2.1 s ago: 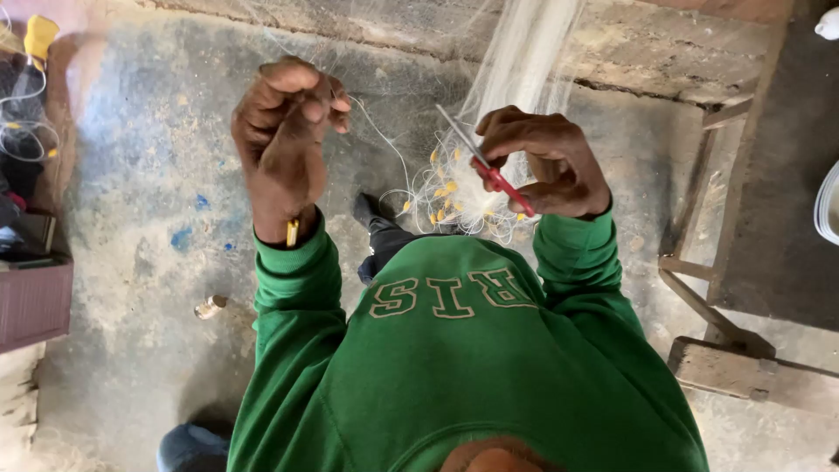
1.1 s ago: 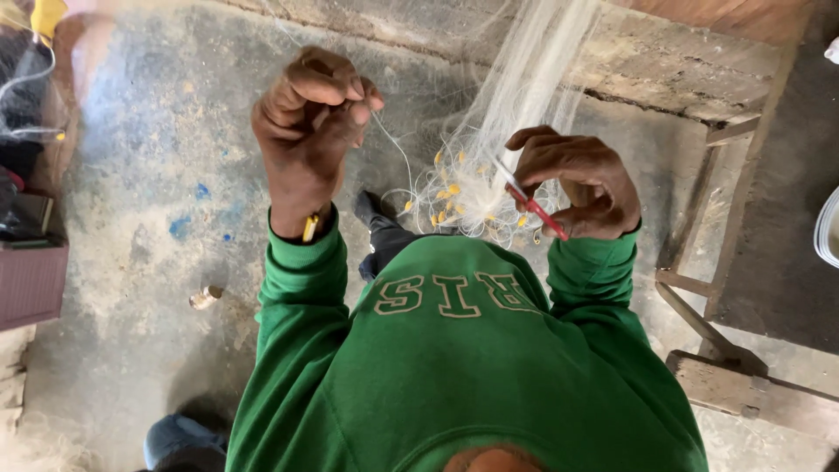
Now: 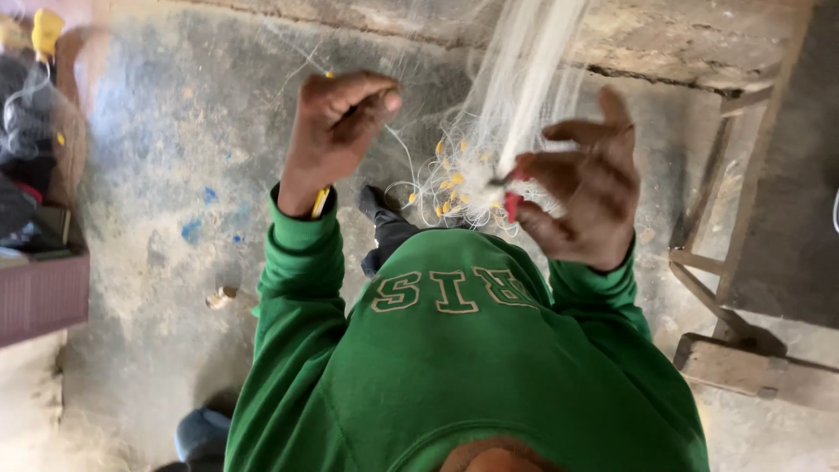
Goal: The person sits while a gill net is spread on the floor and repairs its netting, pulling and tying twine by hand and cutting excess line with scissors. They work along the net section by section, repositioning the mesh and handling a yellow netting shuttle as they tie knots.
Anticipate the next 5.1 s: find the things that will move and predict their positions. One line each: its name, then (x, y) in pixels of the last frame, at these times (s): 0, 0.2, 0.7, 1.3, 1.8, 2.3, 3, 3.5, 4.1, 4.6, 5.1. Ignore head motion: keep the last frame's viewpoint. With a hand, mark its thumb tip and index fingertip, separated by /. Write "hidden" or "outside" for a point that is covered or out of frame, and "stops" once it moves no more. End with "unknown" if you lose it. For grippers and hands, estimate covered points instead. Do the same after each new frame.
red-handled scissors: (510, 190) (401, 201) (343, 158) (304, 194) (310, 198) (319, 185) (299, 188) (311, 203) (332, 209) (334, 208) (339, 207)
yellow netting shuttle: (320, 202) (328, 198) hidden hidden hidden hidden (409, 115) (419, 78) (401, 92) (432, 71) (432, 21)
white gill net with yellow floats: (498, 118) (515, 95) (505, 100) (513, 107) (518, 121) (520, 105) (537, 54) (544, 66) (549, 87) (557, 84) (498, 181)
left hand: (398, 94)/(399, 108) (405, 82)/(407, 100) (419, 80)/(380, 113) (401, 82)/(408, 109) (375, 86)/(393, 88) (379, 72)/(399, 78) (356, 70)/(371, 70) (374, 113)/(381, 92) (411, 134)/(413, 108) (377, 105)/(385, 147) (419, 131)/(430, 90)
right hand: (510, 204)/(520, 173) (419, 174)/(429, 169) (346, 191)/(347, 156) (312, 242)/(304, 204) (335, 232)/(317, 217) (346, 211)/(336, 198) (446, 116)/(417, 103) (442, 133)/(420, 76) (417, 128)/(404, 70) (431, 109)/(432, 53) (441, 82)/outside

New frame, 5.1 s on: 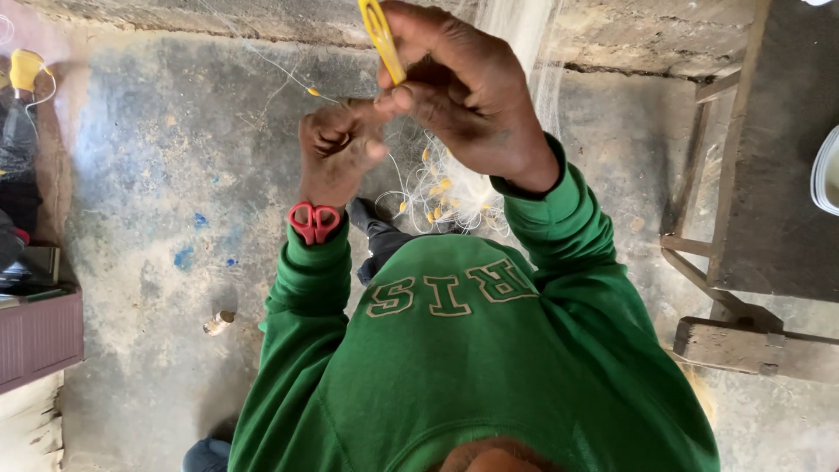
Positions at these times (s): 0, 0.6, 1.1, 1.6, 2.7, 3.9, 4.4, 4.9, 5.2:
red-handled scissors: (315, 224) (293, 223) (289, 219) (310, 227) stops
yellow netting shuttle: (383, 39) (506, 47) (624, 58) (434, 126) (427, 148) (409, 161) stops
white gill net with yellow floats: (469, 186) (470, 154) (483, 125) (510, 103) (497, 97) (501, 101) (497, 99) stops
left hand: (387, 144)/(395, 103) (357, 120)/(361, 133) (340, 117)/(359, 110) (365, 123)/(381, 113) (348, 108)/(361, 118) (355, 116)/(363, 116) (357, 104)/(365, 117) (351, 111)/(364, 106) (351, 106)/(361, 116)
right hand: (397, 97)/(379, 12) (454, 88)/(450, 79) (592, 46)/(595, 53) (382, 90)/(385, 95) (374, 121)/(379, 124) (366, 111)/(363, 114) (368, 111)/(364, 116) (361, 115)/(365, 107) (362, 114)/(365, 114)

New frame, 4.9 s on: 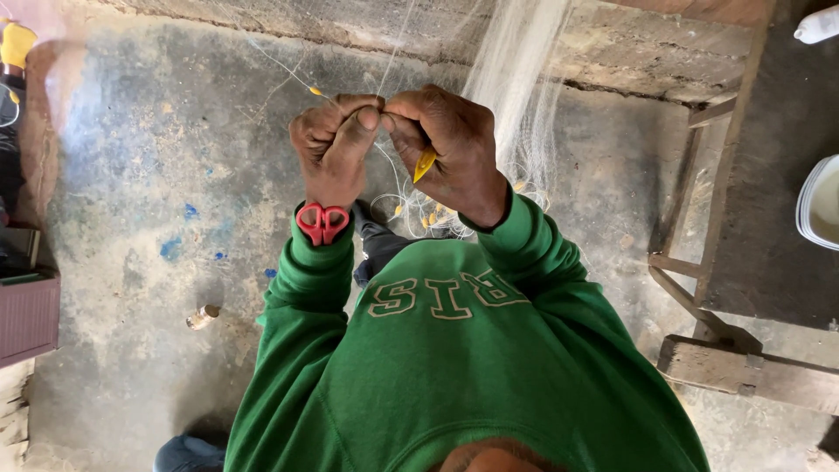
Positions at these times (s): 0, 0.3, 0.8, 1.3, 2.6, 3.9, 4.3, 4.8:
red-handled scissors: (323, 224) (322, 224) (319, 224) (319, 223) (339, 232) (319, 214) (321, 202) (312, 215)
yellow netting shuttle: (425, 163) (426, 163) (447, 159) (470, 148) (399, 115) (396, 120) (367, 329) (404, 205)
white gill net with yellow floats: (516, 111) (516, 110) (513, 99) (511, 93) (522, 92) (532, 109) (523, 126) (518, 126)
left hand: (373, 115)/(384, 111) (373, 110)/(380, 120) (370, 106)/(354, 140) (368, 109)/(367, 131) (396, 132)/(401, 131) (361, 117)/(368, 124) (372, 124)/(376, 119) (364, 128)/(371, 134)
right hand: (385, 120)/(389, 113) (386, 119)/(389, 119) (405, 123)/(402, 124) (428, 127)/(414, 113) (408, 125)/(410, 111) (399, 121)/(405, 101) (359, 299)/(354, 304) (415, 208)/(408, 221)

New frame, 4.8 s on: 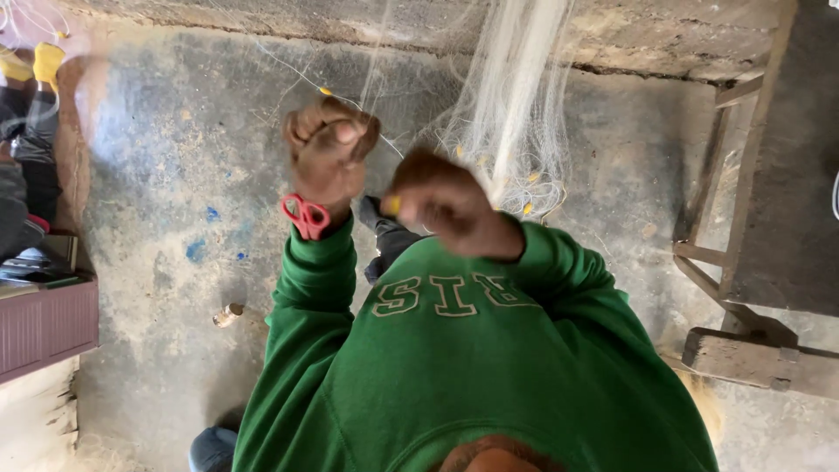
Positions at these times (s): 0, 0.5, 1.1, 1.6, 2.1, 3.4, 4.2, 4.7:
red-handled scissors: (307, 218) (333, 235) (308, 205) (307, 210) (311, 211) (320, 221) (330, 228) (316, 226)
yellow netting shuttle: (392, 206) (393, 132) (464, 162) (371, 112) (411, 185) (386, 151) (360, 158) (666, 264)
white gill net with yellow floats: (511, 118) (525, 102) (515, 55) (521, 87) (518, 88) (515, 89) (515, 94) (506, 124)
left hand: (354, 128)/(362, 134) (389, 151)/(394, 150) (347, 107)/(351, 121) (344, 107)/(352, 121) (359, 111)/(352, 139) (370, 144)/(364, 141) (350, 135)/(370, 152) (356, 122)/(354, 146)
right hand: (403, 208)/(397, 222) (406, 135)/(411, 124) (463, 129)/(460, 147) (400, 105)/(391, 99) (408, 182)/(396, 174) (399, 157)/(379, 147) (371, 141)/(364, 133) (738, 301)/(707, 290)

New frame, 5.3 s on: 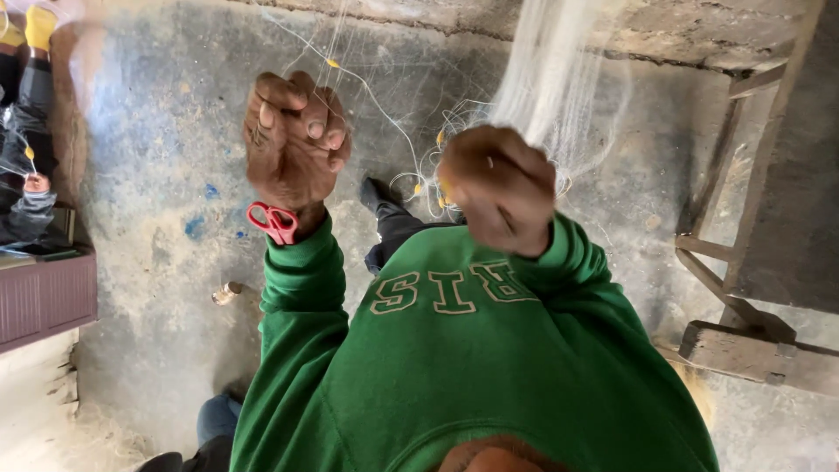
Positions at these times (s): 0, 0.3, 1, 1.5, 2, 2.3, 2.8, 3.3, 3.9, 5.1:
red-handled scissors: (274, 224) (266, 232) (264, 242) (257, 247) (262, 246) (277, 249) (281, 245) (285, 256) (296, 268) (309, 245)
yellow netting shuttle: (446, 187) (374, 136) (375, 134) (389, 117) (411, 128) (411, 139) (433, 167) hidden hidden hidden
white gill net with yellow floats: (544, 98) (560, 101) (550, 101) (546, 103) (530, 102) (530, 99) (522, 95) (507, 93) (516, 104) (500, 127)
left hand: (273, 110)/(298, 111) (261, 129)/(285, 122) (256, 144)/(265, 140) (232, 156)/(242, 122) (249, 152)/(269, 129) (268, 161)/(289, 132) (268, 171)/(273, 138) (298, 195)/(299, 143) (342, 216)/(356, 166) (344, 151)/(304, 137)
right hand: (456, 190)/(446, 185) (385, 138)/(368, 124) (359, 135)/(370, 130) (340, 128)/(349, 134) (359, 126)/(361, 132) (365, 144)/(371, 119) (408, 179)/(383, 160) (396, 176)/(380, 129) (410, 147)/(381, 118) (374, 298)/(360, 300)

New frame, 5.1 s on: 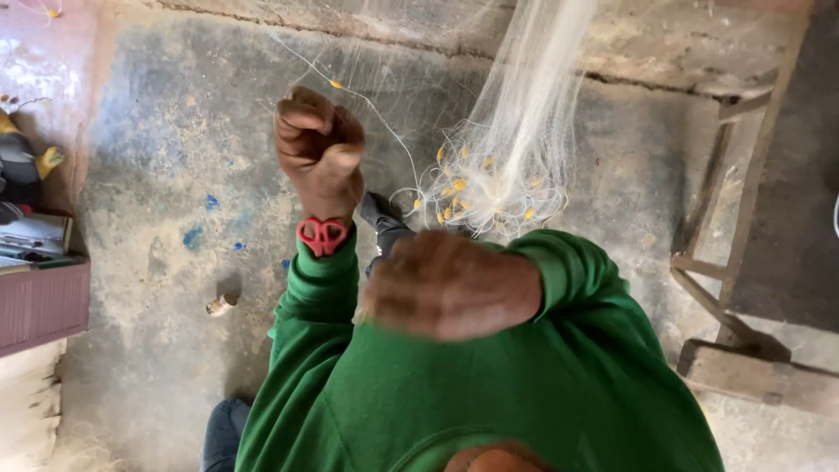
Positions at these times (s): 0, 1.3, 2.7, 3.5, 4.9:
yellow netting shuttle: hidden (510, 123) (400, 217) (467, 155) (374, 166)
white gill net with yellow floats: (511, 131) (492, 142) (515, 119) (526, 83) (524, 109)
left hand: (362, 148)/(323, 133) (348, 140)/(347, 137) (381, 151)/(330, 142) (350, 173)/(334, 144) (314, 145)/(361, 149)
right hand: (386, 290)/(372, 291) (514, 131)/(493, 136) (374, 249)/(369, 179) (482, 151)/(477, 143) (382, 155)/(377, 143)

